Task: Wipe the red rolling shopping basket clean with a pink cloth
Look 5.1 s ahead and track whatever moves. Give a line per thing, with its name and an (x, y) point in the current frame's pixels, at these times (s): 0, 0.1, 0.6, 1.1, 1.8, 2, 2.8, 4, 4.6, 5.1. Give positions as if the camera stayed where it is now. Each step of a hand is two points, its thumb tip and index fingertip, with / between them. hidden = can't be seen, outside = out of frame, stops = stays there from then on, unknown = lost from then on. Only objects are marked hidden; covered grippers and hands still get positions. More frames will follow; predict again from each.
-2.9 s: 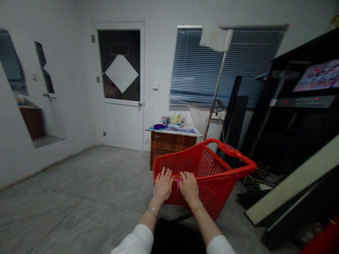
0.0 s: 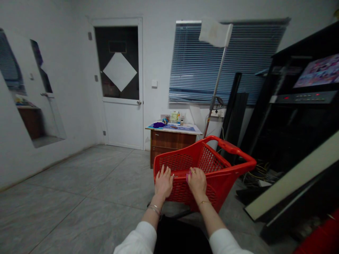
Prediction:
pink cloth: (188, 177) (179, 180) (213, 169) (195, 173) (178, 179) (209, 170) (210, 170) (181, 175) (199, 170) (204, 168)
right hand: (190, 173)/(190, 169) (181, 176)/(181, 170) (215, 166)/(215, 163) (197, 171)/(196, 166) (180, 175)/(180, 169) (209, 167)/(209, 164) (209, 166)/(210, 163) (179, 172)/(183, 167) (199, 167)/(199, 165) (203, 166)/(203, 163)

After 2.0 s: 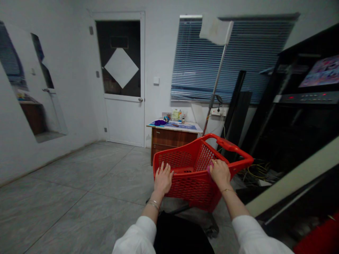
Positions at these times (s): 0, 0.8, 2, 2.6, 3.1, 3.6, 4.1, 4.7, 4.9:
pink cloth: (210, 168) (211, 168) (182, 172) (200, 168) (205, 166) (179, 171) (210, 164) (200, 165) (209, 161)
right hand: (210, 165)/(210, 162) (210, 164)/(211, 161) (180, 170)/(184, 165) (200, 165)/(200, 163) (204, 164)/(203, 161) (178, 171)/(177, 166) (210, 162)/(210, 158) (200, 165)/(200, 161) (210, 162)/(210, 158)

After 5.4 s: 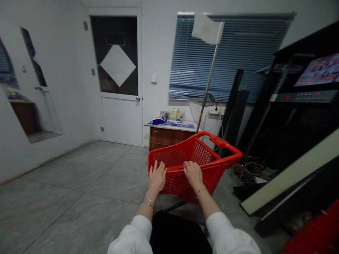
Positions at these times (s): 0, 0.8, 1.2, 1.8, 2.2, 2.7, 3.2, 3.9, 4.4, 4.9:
red rolling shopping basket: (190, 169) (189, 171) (188, 173) (188, 172) (188, 173) (187, 173) (188, 173) (186, 173) (182, 171) (177, 166)
pink cloth: (185, 166) (194, 166) (195, 166) (193, 166) (212, 162) (212, 161) (191, 166) (223, 164) (222, 168) (209, 173)
left hand: (165, 170)/(165, 164) (181, 166)/(181, 163) (180, 167)/(179, 163) (181, 168)/(181, 163) (182, 169)/(182, 163) (180, 169)/(181, 163) (180, 169)/(180, 163) (179, 169)/(179, 163) (166, 163)/(166, 159) (205, 158)/(203, 151)
right hand: (187, 167)/(186, 163) (194, 165)/(195, 162) (197, 166)/(197, 161) (194, 167)/(193, 161) (213, 160)/(214, 157) (212, 161)/(212, 157) (190, 167)/(189, 162) (227, 159)/(227, 155) (225, 159)/(223, 155) (211, 162)/(207, 157)

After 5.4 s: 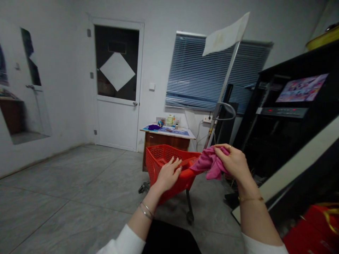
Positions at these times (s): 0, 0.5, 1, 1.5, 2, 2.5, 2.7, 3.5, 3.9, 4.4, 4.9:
red rolling shopping basket: (169, 171) (175, 173) (177, 176) (178, 175) (176, 171) (174, 169) stops
pink cloth: (211, 162) (184, 167) (191, 169) (183, 162) (179, 158) (173, 158) (188, 159) (188, 158) (182, 158) (185, 158) (187, 158)
left hand: (181, 168)/(182, 160) (174, 165)/(174, 156) (172, 162)/(172, 155) (169, 158)/(170, 155) (168, 154)/(169, 152) stops
right hand: (215, 147)/(213, 147) (180, 165)/(185, 155) (195, 164)/(192, 156) (182, 161)/(182, 154) (178, 157)/(183, 148) (176, 156)/(176, 149) (191, 154)/(190, 150) (190, 155)/(190, 149) (185, 157)/(185, 150) (188, 156)/(187, 150) (189, 156)/(189, 149)

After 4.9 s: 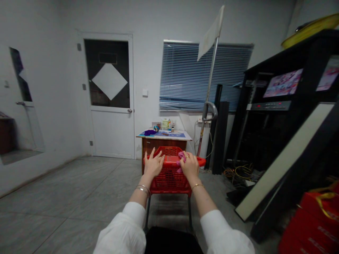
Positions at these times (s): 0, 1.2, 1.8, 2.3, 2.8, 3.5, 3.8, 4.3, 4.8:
right hand: (184, 158)/(183, 152) (185, 158)/(184, 152) (181, 158)/(180, 152) (191, 158)/(190, 153) (192, 158)/(192, 153) (181, 159)/(180, 153) (191, 159)/(190, 153) (186, 160)/(185, 153) (182, 161)/(181, 153)

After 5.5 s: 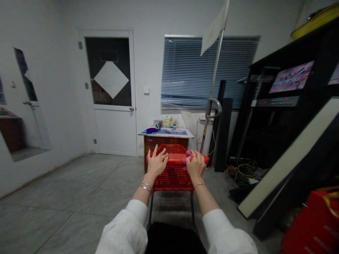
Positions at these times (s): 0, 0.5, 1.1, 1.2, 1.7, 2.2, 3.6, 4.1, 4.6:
pink cloth: (188, 158) (188, 158) (186, 158) (176, 158) (182, 157) (184, 157) (176, 158) stops
right hand: (191, 157)/(191, 151) (191, 156)/(192, 150) (188, 157)/(189, 151) (179, 159)/(178, 151) (185, 158)/(184, 151) (187, 158)/(187, 151) (179, 160)/(178, 152) (174, 160)/(172, 153) (177, 159)/(175, 152)

